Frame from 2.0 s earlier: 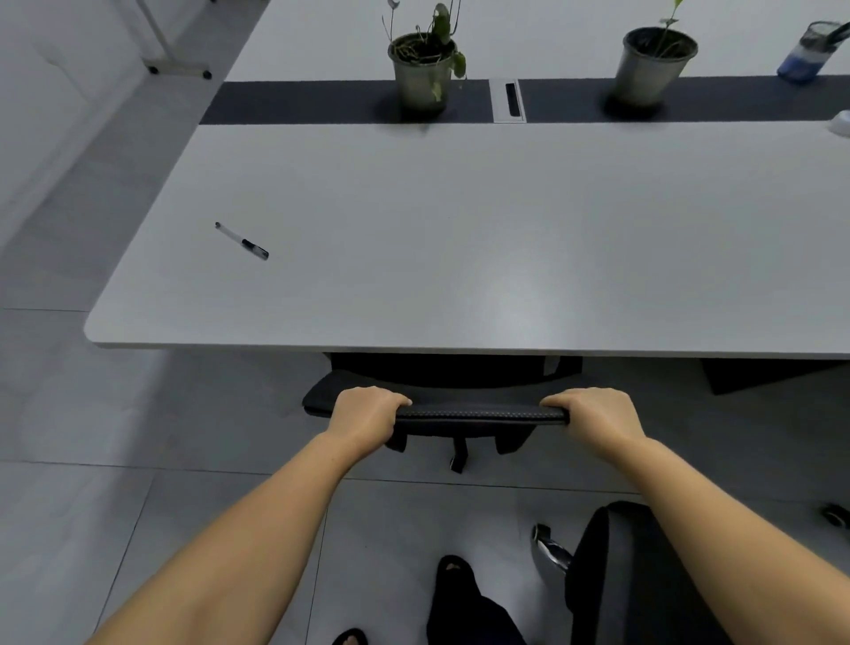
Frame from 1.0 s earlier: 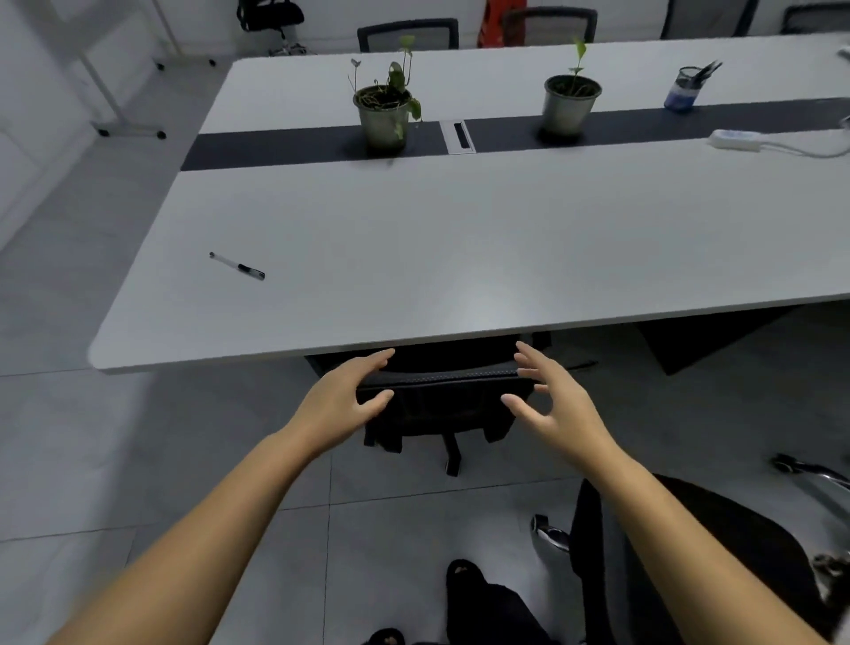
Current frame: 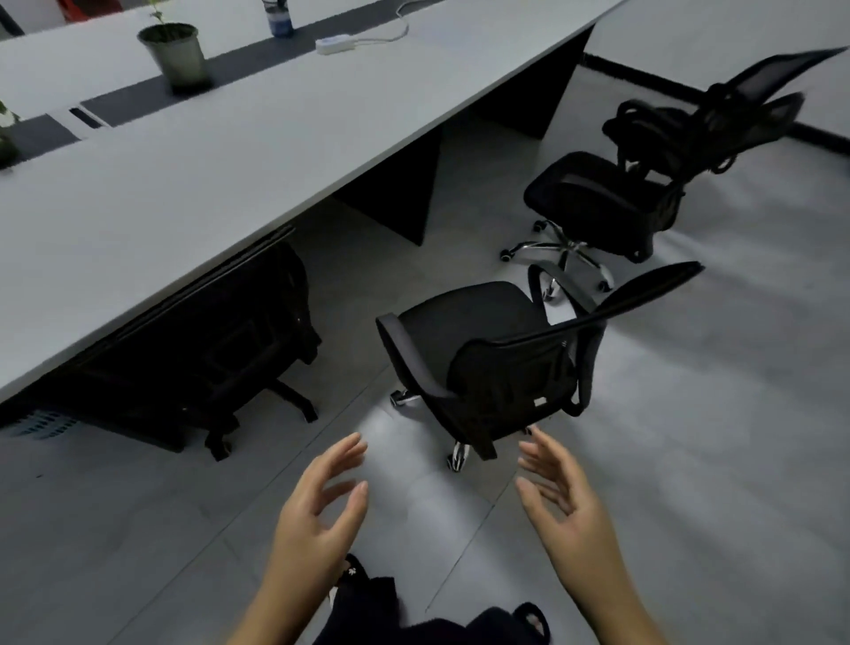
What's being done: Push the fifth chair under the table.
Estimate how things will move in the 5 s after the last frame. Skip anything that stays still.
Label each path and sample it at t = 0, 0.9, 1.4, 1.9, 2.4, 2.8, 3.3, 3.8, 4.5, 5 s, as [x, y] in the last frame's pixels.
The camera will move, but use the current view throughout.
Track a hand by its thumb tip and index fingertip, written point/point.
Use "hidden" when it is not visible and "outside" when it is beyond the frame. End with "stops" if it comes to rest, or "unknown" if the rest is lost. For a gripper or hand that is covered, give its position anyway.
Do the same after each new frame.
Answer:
black mesh office chair: [494, 359] [494, 359] [477, 364] [471, 333] [433, 279] [416, 246] [411, 210] [410, 187] [439, 123] [439, 123]
left hand: [375, 487]/[369, 436] [626, 347]/[641, 306] [578, 354]/[573, 327] [538, 278]/[538, 270] [467, 209]/[459, 209] [435, 167]/[422, 173] [416, 138]/[403, 149] [401, 139]/[390, 147] [456, 78]/[441, 74] [485, 82]/[468, 74]
right hand: [514, 482]/[524, 432] [759, 345]/[780, 308] [656, 302]/[630, 290] [605, 241]/[587, 245] [522, 178]/[511, 185] [475, 146]/[468, 153] [446, 114]/[440, 124] [439, 117]/[433, 125] [487, 79]/[473, 66] [527, 94]/[519, 73]

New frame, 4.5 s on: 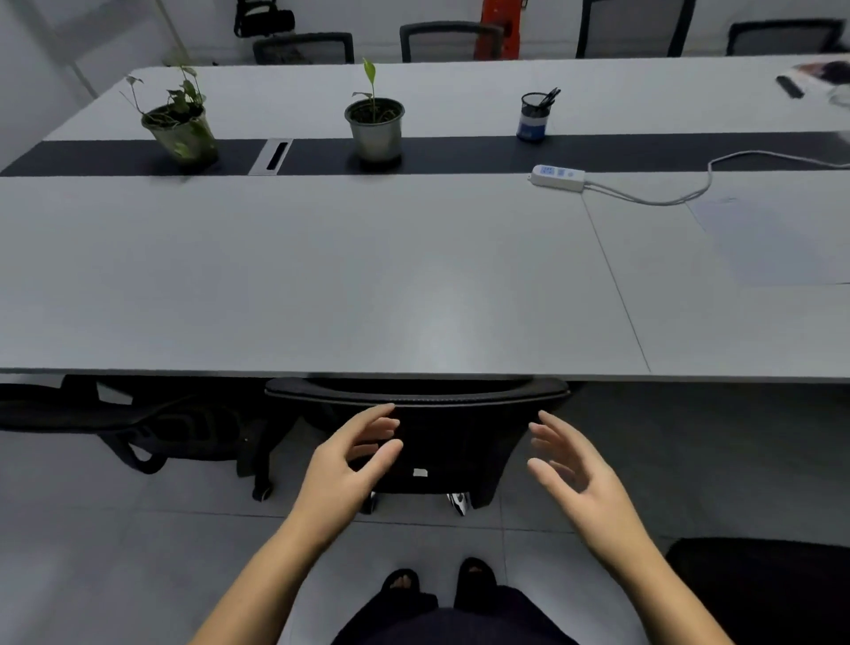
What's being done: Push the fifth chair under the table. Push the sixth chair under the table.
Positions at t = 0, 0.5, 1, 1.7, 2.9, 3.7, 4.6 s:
black mesh office chair: [770, 592] [770, 592] [770, 592] [770, 592] [770, 592] outside outside
left hand: [398, 449]/[403, 410] [400, 528]/[414, 467] outside unknown
right hand: [529, 463]/[534, 414] [568, 579]/[590, 525] outside unknown

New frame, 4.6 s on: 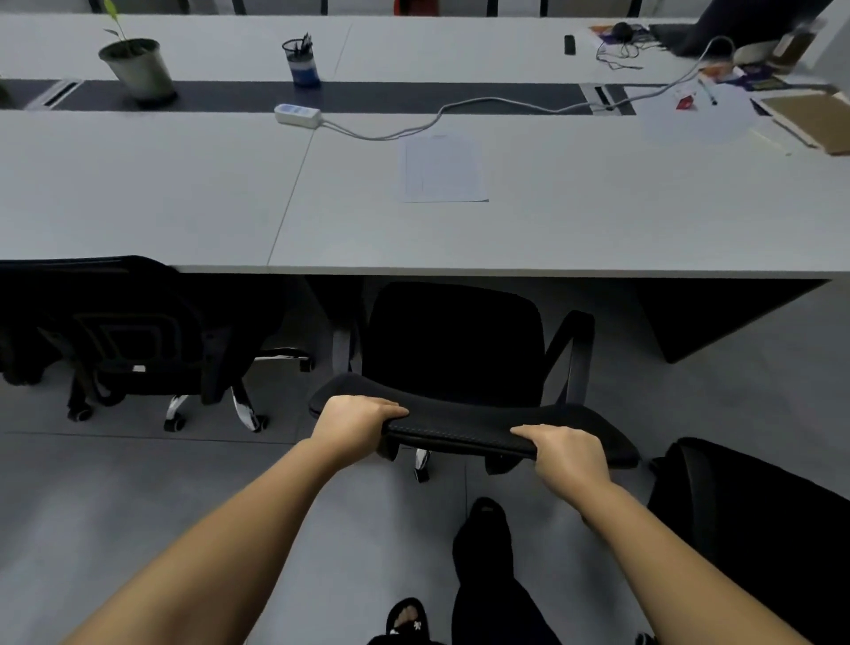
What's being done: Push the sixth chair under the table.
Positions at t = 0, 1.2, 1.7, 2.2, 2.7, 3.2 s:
black mesh office chair: [458, 386] [463, 308] [444, 302] stops
left hand: [387, 417]/[414, 398] [377, 313]/[403, 299] [367, 303]/[390, 292] [407, 308]/[412, 275] [455, 348]/[443, 302] [478, 405]/[512, 356]
right hand: [540, 440]/[508, 415] [521, 298]/[493, 289] [504, 300]/[478, 287] [484, 297]/[479, 259] [585, 347]/[587, 303] [649, 477]/[692, 435]

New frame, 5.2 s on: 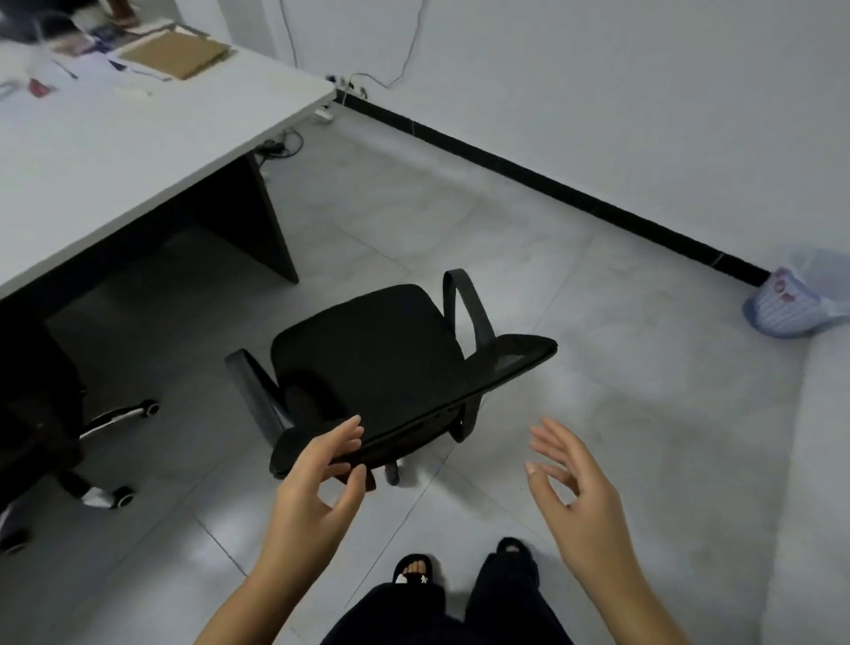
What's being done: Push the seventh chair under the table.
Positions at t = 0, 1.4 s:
black mesh office chair: [379, 372] [304, 330]
left hand: [362, 472]/[366, 421] [265, 340]/[275, 321]
right hand: [523, 465]/[535, 418] [396, 279]/[371, 277]

